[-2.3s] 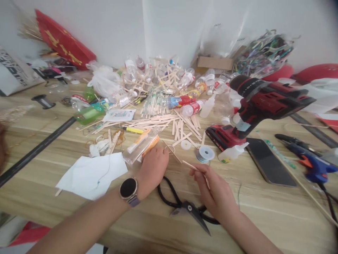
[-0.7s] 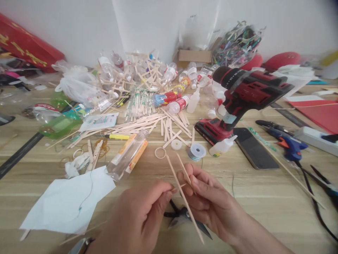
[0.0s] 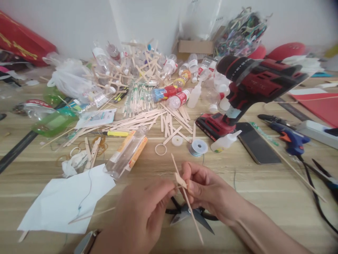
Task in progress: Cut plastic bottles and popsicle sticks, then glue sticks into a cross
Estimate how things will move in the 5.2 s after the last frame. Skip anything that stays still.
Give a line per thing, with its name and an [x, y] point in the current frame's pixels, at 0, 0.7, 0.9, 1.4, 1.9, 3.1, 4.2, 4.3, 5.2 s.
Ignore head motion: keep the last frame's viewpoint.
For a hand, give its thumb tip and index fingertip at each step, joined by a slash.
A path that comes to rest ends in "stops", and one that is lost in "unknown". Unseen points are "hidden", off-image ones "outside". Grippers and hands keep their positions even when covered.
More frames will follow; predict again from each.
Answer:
thin skewer with popsicle stick crosspiece: [183, 188] [180, 193] [182, 195] [187, 199] [166, 183] [164, 203] [165, 189] [166, 188] [169, 192]
short popsicle stick piece: [181, 181] [181, 182] [186, 190] [191, 197] [177, 163] [172, 181] hidden hidden hidden
glue bottle with yellow-green label: [224, 142] [224, 142] [224, 142] [224, 142] [224, 142] [234, 144] [209, 159] [210, 160] [206, 184]
left hand: [166, 190]/[177, 203] [167, 191]/[177, 207] [163, 195]/[178, 208] [170, 197]/[184, 215] [161, 176]/[165, 183] [159, 210]/[160, 229] [170, 191]/[168, 202] [169, 189]/[167, 199] [172, 193]/[170, 204]
right hand: [184, 183]/[188, 186] [183, 187]/[184, 194] [188, 187]/[185, 198] [189, 191]/[186, 202] [182, 161]/[185, 172] [223, 152]/[233, 145] [214, 163]/[202, 150] [211, 168]/[200, 154] [200, 206]/[195, 175]

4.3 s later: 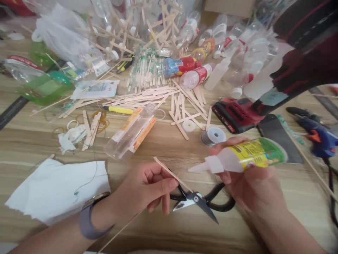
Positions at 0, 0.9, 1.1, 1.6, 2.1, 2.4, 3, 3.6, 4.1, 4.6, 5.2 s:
thin skewer with popsicle stick crosspiece: [175, 177] [178, 181] [179, 182] [179, 181] [179, 181] [179, 182] [180, 182] [179, 183] [181, 184] [178, 181] [181, 184]
glue bottle with yellow-green label: [248, 156] [242, 187] [239, 193] [237, 200] [236, 200] [242, 198] [243, 202] [246, 204] [248, 206] [248, 207] [245, 205]
left hand: [180, 179]/[175, 188] [183, 184]/[178, 193] [182, 183]/[177, 192] [183, 183]/[177, 193] [182, 182]/[177, 193] [182, 183]/[177, 194] [184, 183]/[177, 194] [183, 182]/[176, 195] [183, 181]/[178, 196] [182, 180]/[179, 196] [183, 178]/[181, 196]
right hand: [251, 166]/[228, 145] [231, 213]/[220, 170] [229, 227]/[220, 176] [228, 236]/[214, 181] [225, 233]/[216, 182] [222, 224]/[219, 181] outside/[218, 187] unknown

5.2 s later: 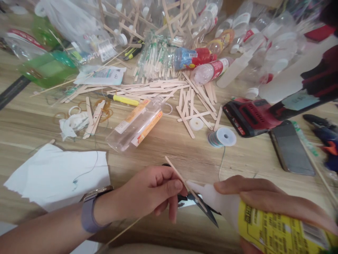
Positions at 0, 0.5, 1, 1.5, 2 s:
left hand: [190, 179]/[184, 197] [188, 178]/[184, 198] [188, 179]/[183, 203] [191, 186]/[187, 202] [188, 186]/[189, 201]
right hand: outside/[242, 200] outside/[240, 199] outside/[240, 198] [243, 251]/[241, 196] outside/[239, 197]

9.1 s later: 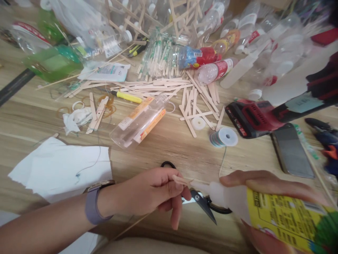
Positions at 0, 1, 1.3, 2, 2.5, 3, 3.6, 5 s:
thin skewer with popsicle stick crosspiece: [184, 182] [189, 185] [189, 185] [189, 186] [190, 188] [190, 188] [191, 188] [190, 191]
glue bottle with yellow-green label: hidden [283, 216] [287, 218] [282, 216] [286, 218] [292, 221] [286, 217] [288, 219]
left hand: [195, 180]/[186, 202] [194, 190]/[189, 203] [194, 190]/[188, 203] [195, 191]/[189, 205] [198, 193]/[191, 207] [198, 194]/[191, 208] [199, 193]/[191, 209] [198, 192]/[189, 211]

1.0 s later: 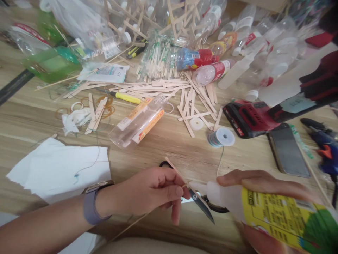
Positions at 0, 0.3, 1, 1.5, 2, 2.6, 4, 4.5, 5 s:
thin skewer with popsicle stick crosspiece: [186, 184] [186, 184] [187, 185] [188, 186] [188, 187] [188, 187] [188, 190] [185, 189] [191, 194]
glue bottle with yellow-green label: [274, 211] [278, 213] [274, 212] [277, 213] [283, 216] [278, 212] [279, 214] [287, 214] [276, 185]
left hand: [191, 189]/[186, 202] [192, 189]/[186, 202] [192, 190]/[187, 204] [195, 192]/[188, 205] [195, 193]/[189, 206] [196, 191]/[189, 207] [195, 191]/[186, 210] [194, 188]/[187, 211] [197, 196]/[187, 214]

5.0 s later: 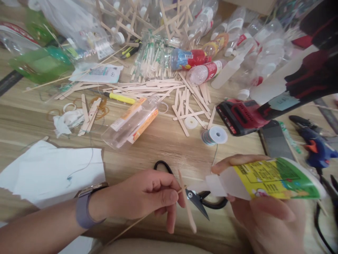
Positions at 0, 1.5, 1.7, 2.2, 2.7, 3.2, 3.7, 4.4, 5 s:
glue bottle with yellow-green label: [261, 179] [242, 173] [250, 171] [258, 179] [254, 181] [249, 177] [252, 176] [251, 176] [255, 178]
left hand: [189, 193]/[181, 211] [185, 199]/[182, 217] [188, 194]/[184, 216] [190, 192]/[184, 216] [192, 193]/[184, 217] [191, 194]/[183, 221] [186, 192]/[184, 219] [186, 194]/[179, 214] [186, 196]/[179, 218]
right hand: [270, 204]/[232, 166] [246, 184]/[217, 164] [262, 186]/[225, 161] [267, 208]/[229, 167] [255, 205]/[227, 168] [256, 199]/[226, 168] [266, 201]/[224, 163] [271, 201]/[224, 161] [273, 209]/[227, 163]

